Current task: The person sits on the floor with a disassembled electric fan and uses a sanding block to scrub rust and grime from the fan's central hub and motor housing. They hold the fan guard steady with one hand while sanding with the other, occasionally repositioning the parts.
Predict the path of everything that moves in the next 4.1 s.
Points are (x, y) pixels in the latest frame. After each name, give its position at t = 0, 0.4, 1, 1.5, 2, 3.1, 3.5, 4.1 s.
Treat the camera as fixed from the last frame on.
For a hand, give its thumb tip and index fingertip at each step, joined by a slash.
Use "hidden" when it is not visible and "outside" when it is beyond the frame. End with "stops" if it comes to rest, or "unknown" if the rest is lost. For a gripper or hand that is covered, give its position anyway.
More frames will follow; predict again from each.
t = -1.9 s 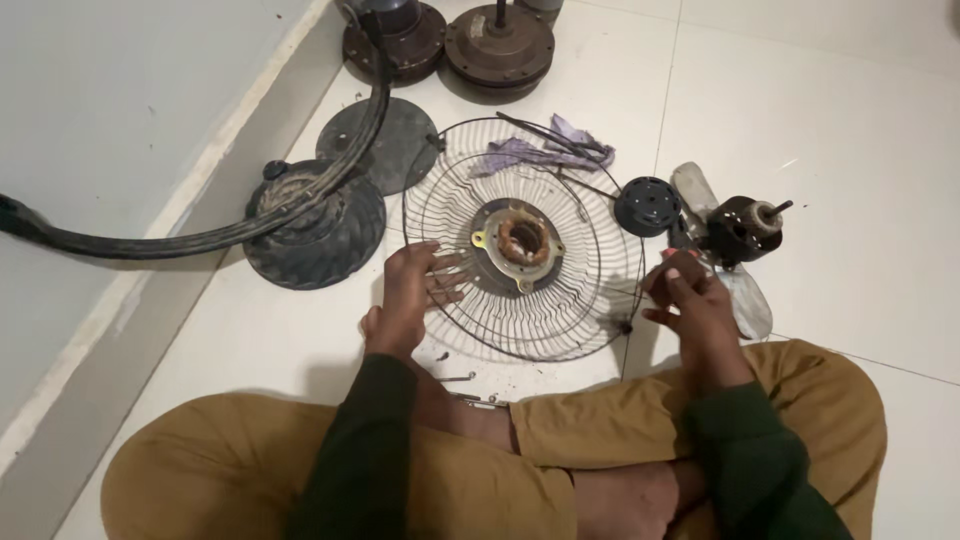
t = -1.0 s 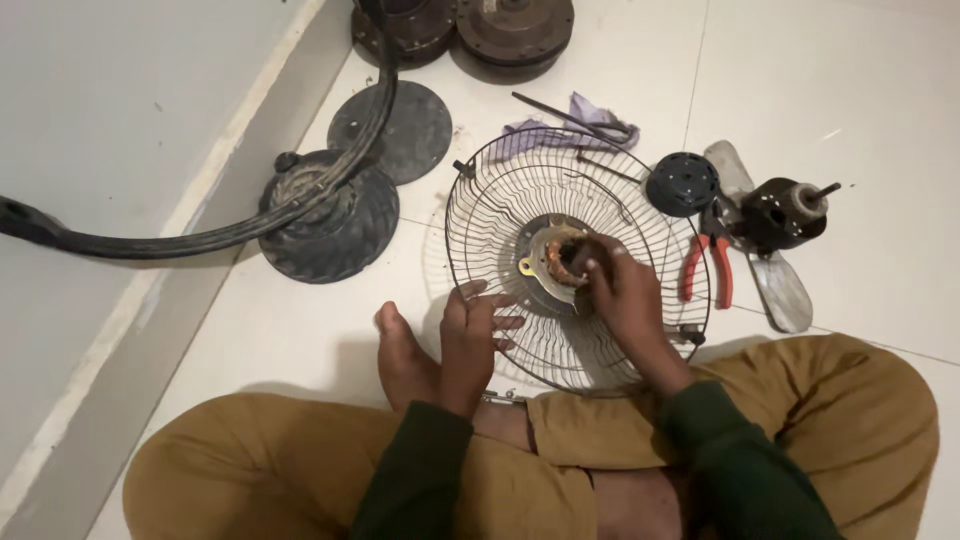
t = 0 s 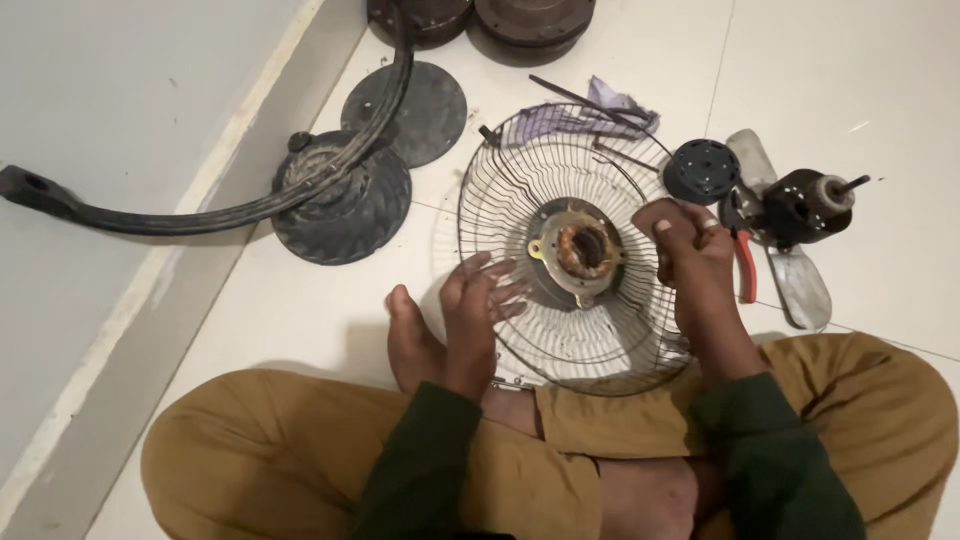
wire fan guard with copper motor coil: (579, 251) (608, 163) (581, 236) (581, 241) (581, 243) (583, 236) stops
small brown sanding block: (653, 219) (725, 198) (730, 239) (658, 230) (624, 247) (616, 255) (604, 265) (616, 268)
left hand: (484, 270)/(492, 251) (526, 308)/(516, 239) (548, 346)/(581, 319) (561, 303)/(554, 247) (565, 277)/(532, 209) (543, 260)/(537, 223) (547, 261)/(534, 223) (552, 263)/(540, 225)
right hand: (664, 224)/(667, 207) (739, 212)/(747, 186) (744, 243)/(764, 220) (663, 237)/(669, 213) (629, 250)/(630, 239) (621, 251)/(629, 248) (620, 254)/(628, 247) (634, 250)/(635, 248)

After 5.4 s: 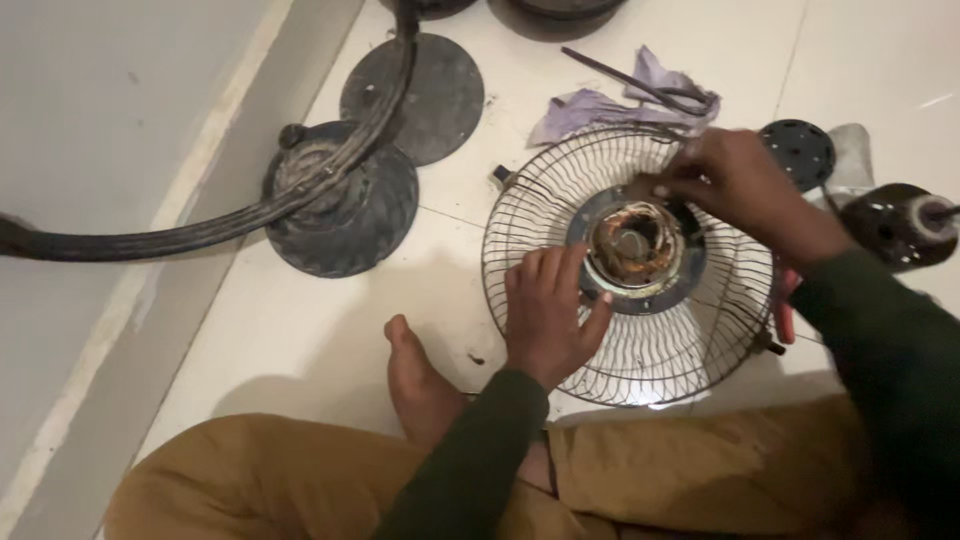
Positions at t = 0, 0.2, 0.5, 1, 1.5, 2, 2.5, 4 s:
wire fan guard with copper motor coil: (633, 255) (639, 258) (643, 260) (644, 285) (647, 291) (647, 293) stops
small brown sanding block: (648, 186) (638, 173) (632, 169) (788, 229) (705, 301) (684, 315) (704, 319) (708, 317)
left hand: (608, 297)/(586, 247) (610, 302)/(587, 249) (615, 303)/(592, 250) (611, 321)/(590, 272) (608, 325)/(589, 277) (598, 325)/(591, 277) stops
right hand: (659, 190)/(658, 175) (652, 184)/(660, 173) (648, 185)/(665, 162) (792, 251)/(781, 235) (716, 317)/(725, 277) (699, 335)/(709, 296) (712, 342)/(725, 301) (717, 335)/(726, 317)

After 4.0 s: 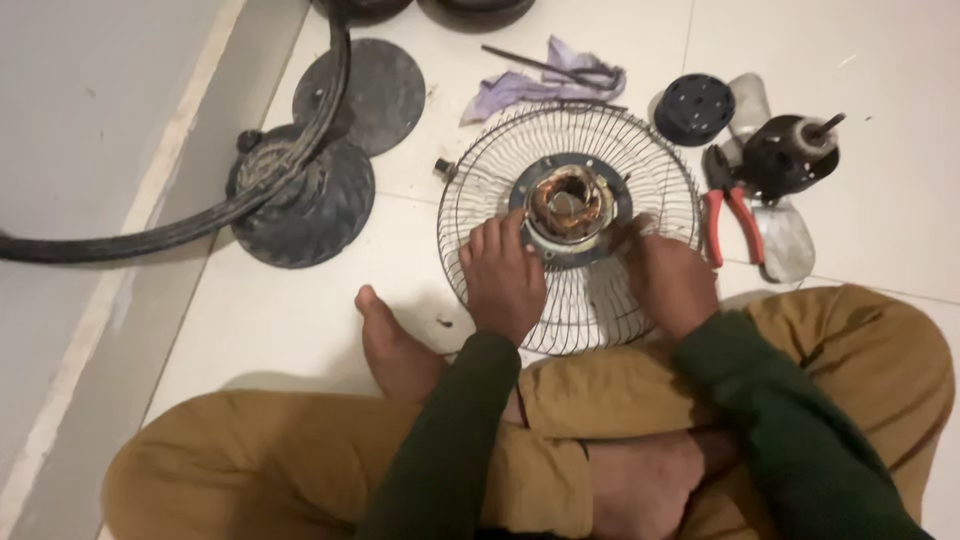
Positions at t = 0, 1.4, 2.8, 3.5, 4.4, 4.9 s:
small brown sanding block: (624, 235) (609, 232) (604, 242) (578, 257) (587, 241) (560, 239)
right hand: (633, 249)/(639, 234) (622, 245)/(634, 238) (610, 255)/(623, 241) (590, 258)/(597, 248) (589, 250)/(592, 240) (560, 257)/(566, 243)

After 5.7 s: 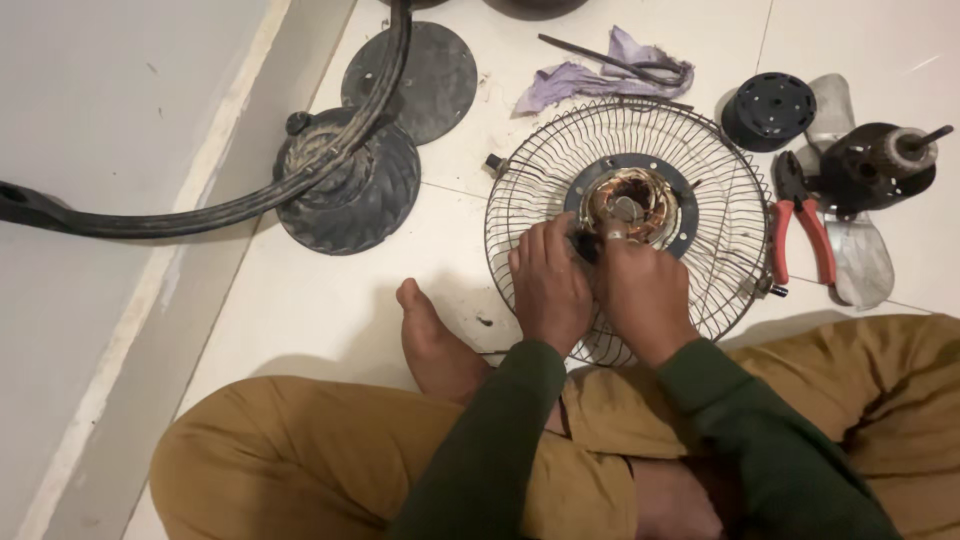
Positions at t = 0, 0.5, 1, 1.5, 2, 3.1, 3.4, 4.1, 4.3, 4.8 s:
small brown sanding block: (586, 246) (593, 251) (586, 244) (588, 250) (587, 243) (630, 267) (638, 267) (695, 207) (692, 217) (702, 194)
right hand: (611, 262)/(616, 245) (607, 268)/(613, 252) (606, 274)/(609, 228) (602, 270)/(611, 250) (606, 265)/(613, 239) (664, 275)/(665, 268) (671, 280)/(671, 266) (700, 218)/(707, 221) (690, 225)/(694, 224) (701, 214)/(714, 196)

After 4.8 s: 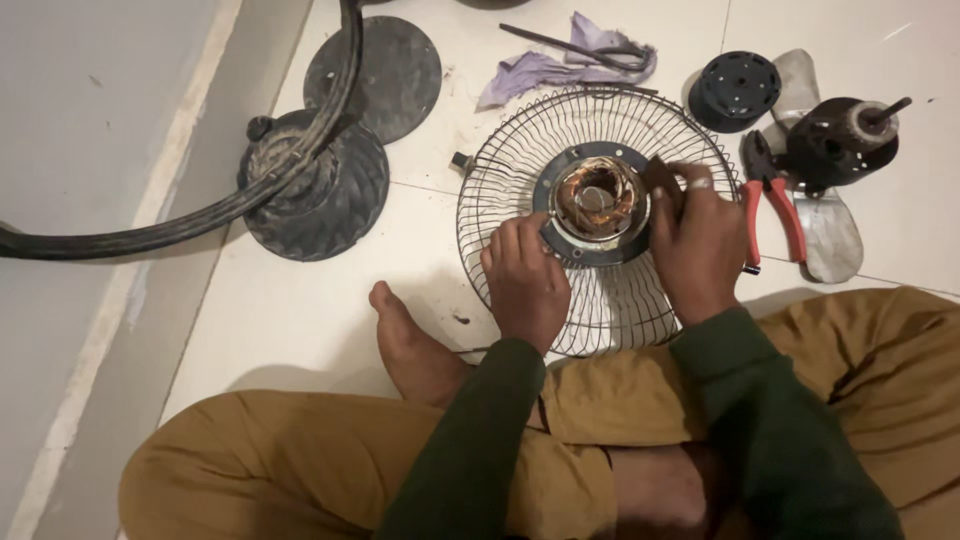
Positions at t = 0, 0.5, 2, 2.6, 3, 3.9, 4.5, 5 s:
small brown sanding block: (658, 177) (649, 204) (644, 231) (633, 243) (611, 243) (630, 232) (626, 243) (621, 248)
right hand: (659, 197)/(671, 178) (639, 203)/(651, 191) (658, 237)/(666, 220) (643, 246)/(646, 237) (635, 243)/(642, 234) (664, 232)/(658, 218) (648, 241)/(650, 226) (653, 238)/(653, 222)

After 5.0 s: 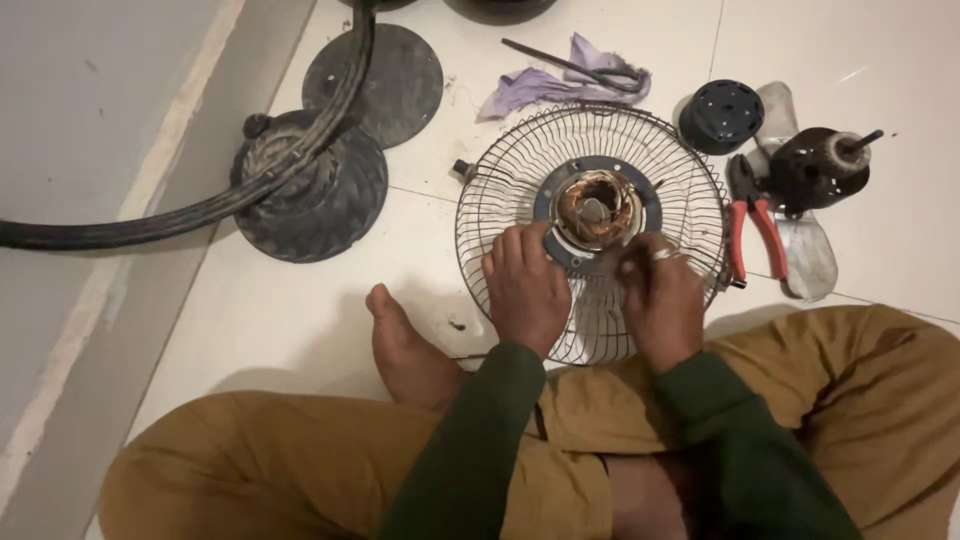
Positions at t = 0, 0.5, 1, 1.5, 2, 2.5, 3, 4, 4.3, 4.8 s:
wire fan guard with copper motor coil: (595, 222) (595, 222) (595, 222) (594, 223) (595, 225) (566, 222) (564, 233) (556, 227) (548, 213) (554, 222)
small brown sanding block: (617, 260) (625, 257) (615, 267) (624, 254) (598, 273) (686, 234) (598, 268) (683, 233) (657, 242) (637, 281)
left hand: (555, 267)/(545, 226) (553, 266)/(545, 226) (554, 269)/(546, 225) (552, 268)/(544, 226) (553, 266)/(546, 226) (512, 235)/(509, 200) (512, 244)/(508, 200) (509, 241)/(502, 187) (500, 216)/(498, 164) (562, 204)/(501, 174)
right hand: (647, 251)/(648, 236) (653, 248)/(653, 234) (633, 261)/(631, 246) (631, 260)/(623, 253) (633, 271)/(625, 256) (695, 244)/(711, 235) (624, 265)/(620, 254) (690, 246)/(700, 240) (673, 246)/(682, 243) (643, 290)/(651, 283)

